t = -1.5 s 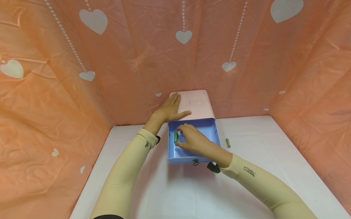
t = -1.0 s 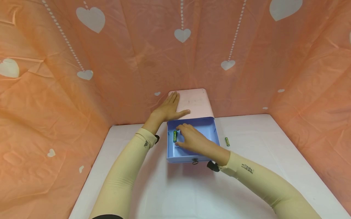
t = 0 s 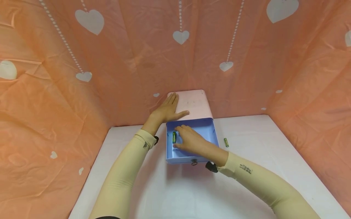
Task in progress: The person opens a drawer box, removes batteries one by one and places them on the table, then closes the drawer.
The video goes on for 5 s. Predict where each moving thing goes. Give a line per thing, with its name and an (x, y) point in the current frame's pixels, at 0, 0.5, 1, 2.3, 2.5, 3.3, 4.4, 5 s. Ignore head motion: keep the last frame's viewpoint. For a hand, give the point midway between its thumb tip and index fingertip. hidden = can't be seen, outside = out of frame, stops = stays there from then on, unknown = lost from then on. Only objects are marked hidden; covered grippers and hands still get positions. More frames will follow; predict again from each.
green battery: (174, 137) (174, 137) (174, 138) (175, 141) (175, 140) (185, 134) (208, 128) (222, 126)
right hand: (172, 138) (172, 138) (172, 139) (173, 143) (173, 142) (183, 136) (206, 130) (220, 127)

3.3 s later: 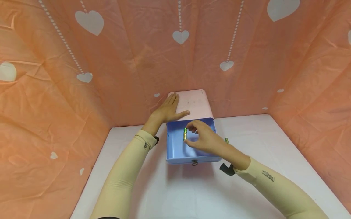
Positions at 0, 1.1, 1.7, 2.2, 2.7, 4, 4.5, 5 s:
green battery: (185, 134) (208, 128) (222, 126) (227, 130) (231, 136) (230, 142) stops
right hand: (184, 136) (207, 130) (220, 127) (226, 131) (230, 137) (228, 143) stops

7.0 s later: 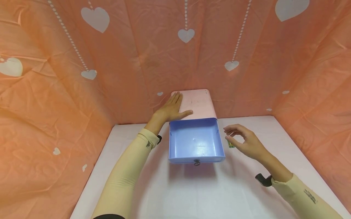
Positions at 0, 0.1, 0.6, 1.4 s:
right hand: (223, 135) (222, 135) (218, 143) unknown

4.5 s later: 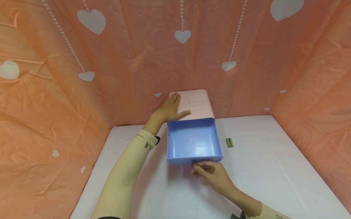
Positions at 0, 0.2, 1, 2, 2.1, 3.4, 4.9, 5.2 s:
blue plastic drawer: (194, 141) (193, 141) (194, 136) (192, 130) (192, 129) (192, 124) stops
right hand: (192, 169) (192, 168) (192, 158) (187, 142) (187, 140) (187, 129) stops

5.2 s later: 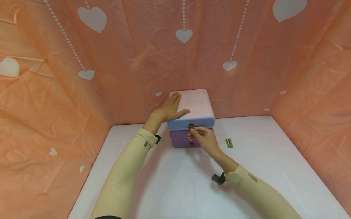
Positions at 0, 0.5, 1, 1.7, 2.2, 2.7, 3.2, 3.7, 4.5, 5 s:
right hand: (188, 130) (190, 135) (193, 141) (191, 141) (189, 140) (189, 138) (189, 139) stops

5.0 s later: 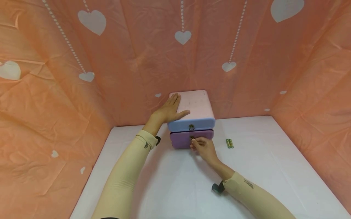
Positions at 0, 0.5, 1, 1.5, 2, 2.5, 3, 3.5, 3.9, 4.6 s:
purple plastic drawer: (191, 136) (192, 138) (192, 139) (192, 140) (192, 142) (192, 143) (192, 145) (193, 146) (193, 148) (193, 150)
right hand: (190, 142) (190, 144) (190, 148) (190, 151) (190, 154) (191, 158) (191, 161) (192, 165) (192, 168) (192, 174)

